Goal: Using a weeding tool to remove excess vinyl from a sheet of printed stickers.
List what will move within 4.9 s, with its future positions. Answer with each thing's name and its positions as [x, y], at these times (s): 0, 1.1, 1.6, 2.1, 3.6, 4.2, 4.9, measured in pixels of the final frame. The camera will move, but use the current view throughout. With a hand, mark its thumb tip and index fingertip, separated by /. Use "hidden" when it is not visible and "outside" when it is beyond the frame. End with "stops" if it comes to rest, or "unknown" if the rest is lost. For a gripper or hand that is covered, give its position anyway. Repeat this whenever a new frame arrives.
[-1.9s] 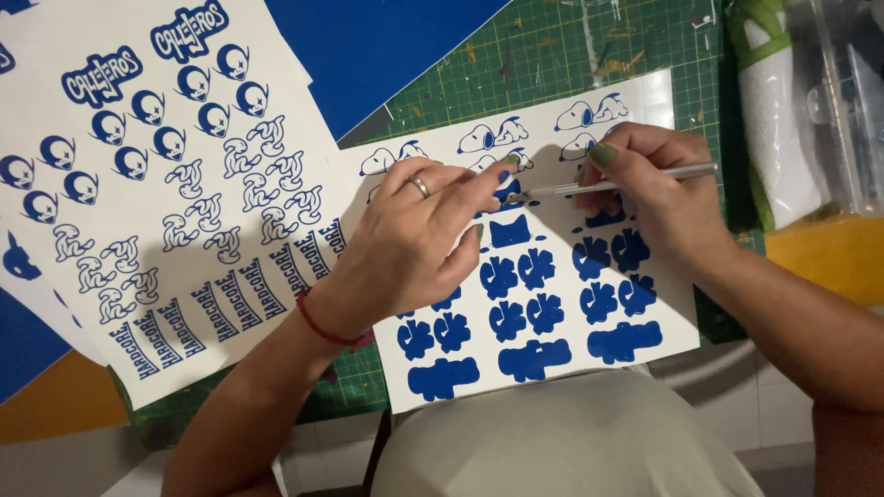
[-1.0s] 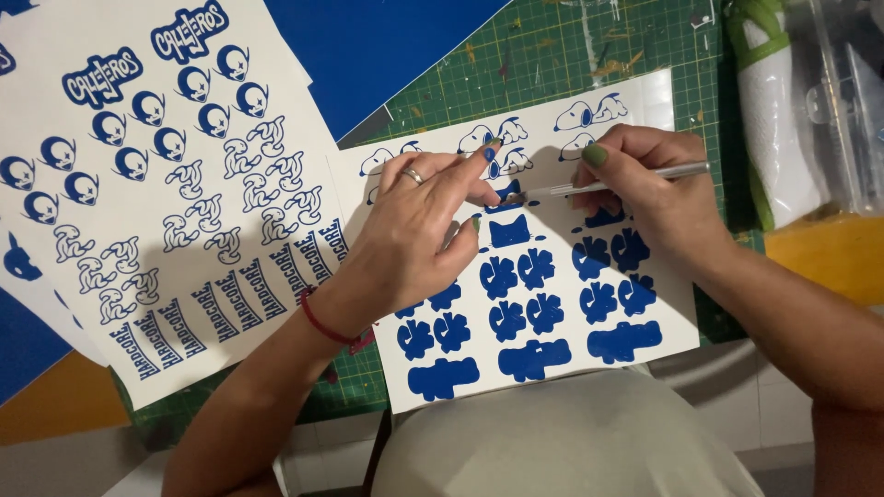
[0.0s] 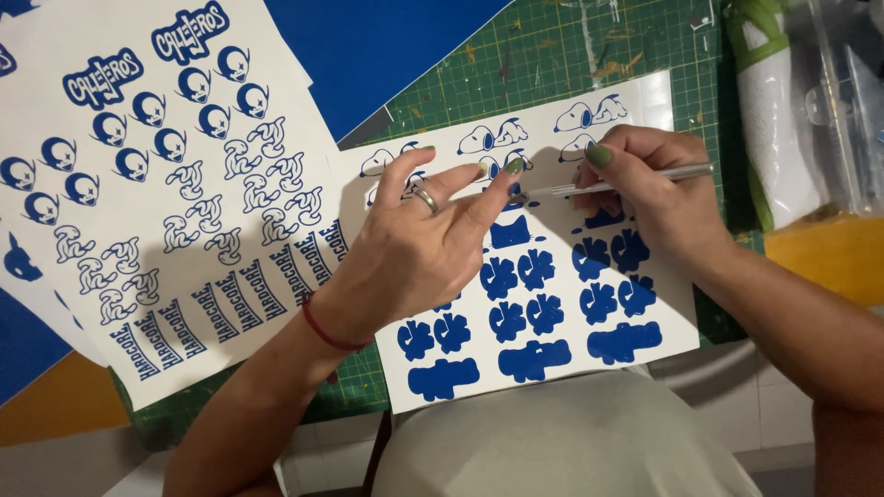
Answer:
left hand: [487, 213]/[507, 178] [486, 219]/[510, 183] [487, 223]/[510, 181] [487, 221]/[507, 182] [490, 271]/[507, 198] [488, 274]/[508, 200] [489, 270]/[503, 194]

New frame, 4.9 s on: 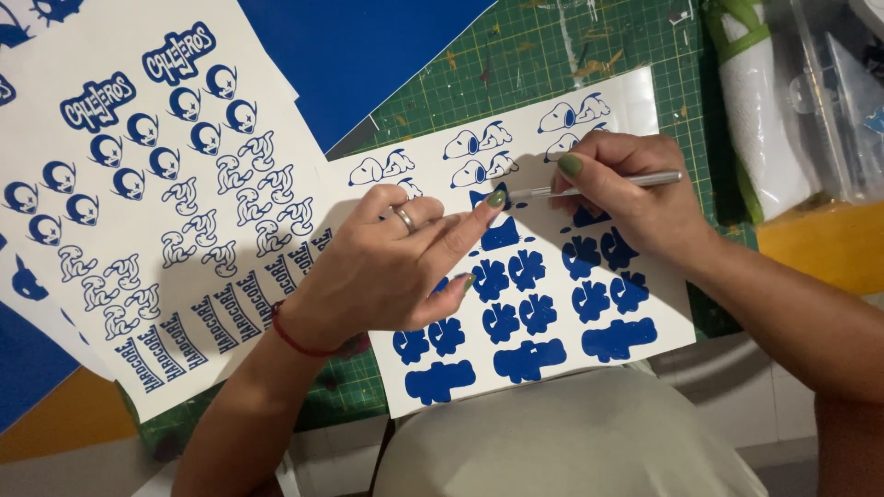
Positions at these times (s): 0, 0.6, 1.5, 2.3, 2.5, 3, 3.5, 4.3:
silver craft knife: [590, 186] [587, 187] [588, 188] [612, 174] [615, 173] [603, 184] stops
left hand: [478, 273]/[488, 198] [471, 262]/[487, 197] [470, 258]/[482, 188] [476, 268]/[488, 198] [485, 277]/[500, 204] [491, 287]/[505, 205] [489, 284]/[500, 204] [485, 272]/[494, 200]
right hand: [566, 162]/[554, 188] [563, 167]/[553, 189] [563, 166]/[552, 188] [595, 138]/[584, 170] [598, 136]/[588, 170] [582, 150]/[566, 178] [578, 155]/[562, 183] [577, 157]/[562, 179]

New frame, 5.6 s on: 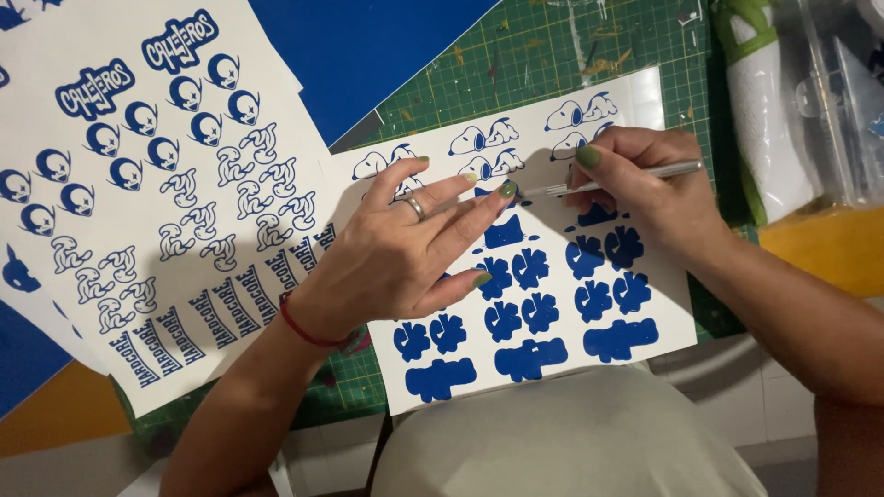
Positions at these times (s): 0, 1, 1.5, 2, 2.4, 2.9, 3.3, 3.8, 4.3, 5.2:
left hand: [491, 267]/[500, 197] [491, 267]/[500, 197] [492, 270]/[499, 196] [491, 269]/[499, 197] [486, 263]/[490, 189] [493, 268]/[499, 199] [493, 267]/[499, 198] [492, 266]/[499, 199] [493, 268]/[500, 199] [494, 243]/[492, 200]
right hand: [586, 151]/[566, 177] [581, 154]/[567, 180] [600, 147]/[574, 173] [578, 155]/[572, 176] [573, 157]/[569, 177] [575, 155]/[568, 176] [572, 156]/[567, 176] [570, 155]/[567, 178] [569, 155]/[564, 181] [594, 154]/[587, 178]

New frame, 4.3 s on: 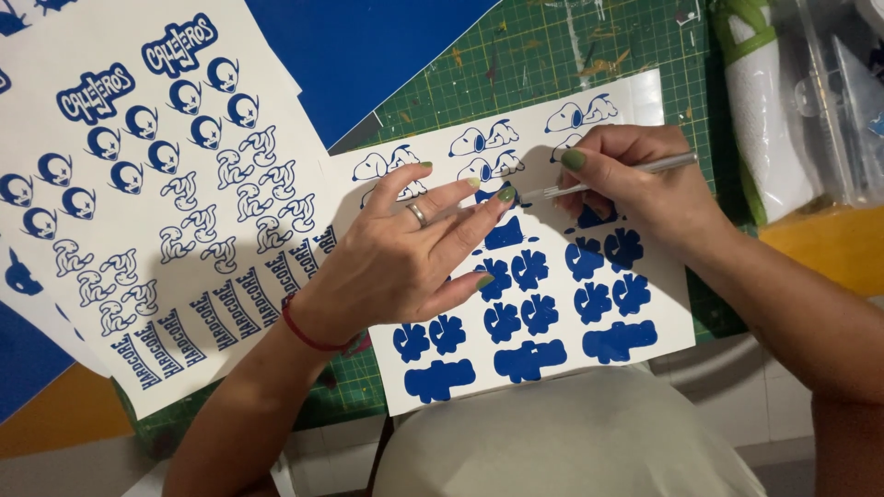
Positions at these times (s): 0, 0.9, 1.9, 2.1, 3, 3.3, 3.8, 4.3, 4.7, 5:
silver craft knife: [604, 181] [613, 182] [753, 178] [725, 201] [649, 160] [631, 135] [631, 120] [679, 150] [708, 119] [706, 116]
left hand: [492, 269]/[498, 201] [492, 245]/[490, 202] [511, 279]/[509, 231] [560, 287]/[554, 179] [503, 282]/[484, 175] [502, 282]/[476, 176] [500, 237]/[466, 156] [494, 248]/[471, 154] stops
right hand: [567, 157]/[563, 182] [592, 155]/[585, 179] [785, 136]/[755, 184] [755, 205]/[718, 195] [691, 169]/[624, 153] [643, 166]/[610, 135] [649, 145]/[612, 129] [704, 188]/[659, 153] [744, 138]/[692, 113] [740, 132]/[685, 108]

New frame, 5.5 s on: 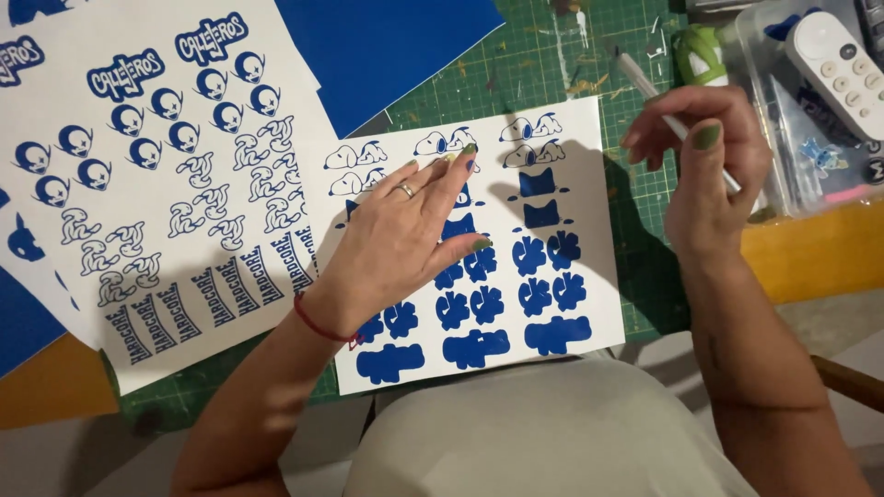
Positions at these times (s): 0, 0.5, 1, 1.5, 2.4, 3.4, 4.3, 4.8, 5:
silver craft knife: [674, 120] [681, 101] [706, 83] [678, 85] [649, 186] stops
left hand: [485, 243]/[472, 156] [482, 240]/[470, 154] [482, 244]/[470, 156] [476, 236]/[469, 161] [537, 237]/[552, 139] [537, 215]/[551, 156] [535, 207]/[551, 154] [538, 218]/[558, 162] [536, 224]/[556, 161]
right hand: [702, 128]/[660, 112] [806, 72]/[666, 93] [813, 55]/[710, 76] [715, 76]/[697, 86] [671, 158]/[645, 185] [647, 167]/[638, 184] stops

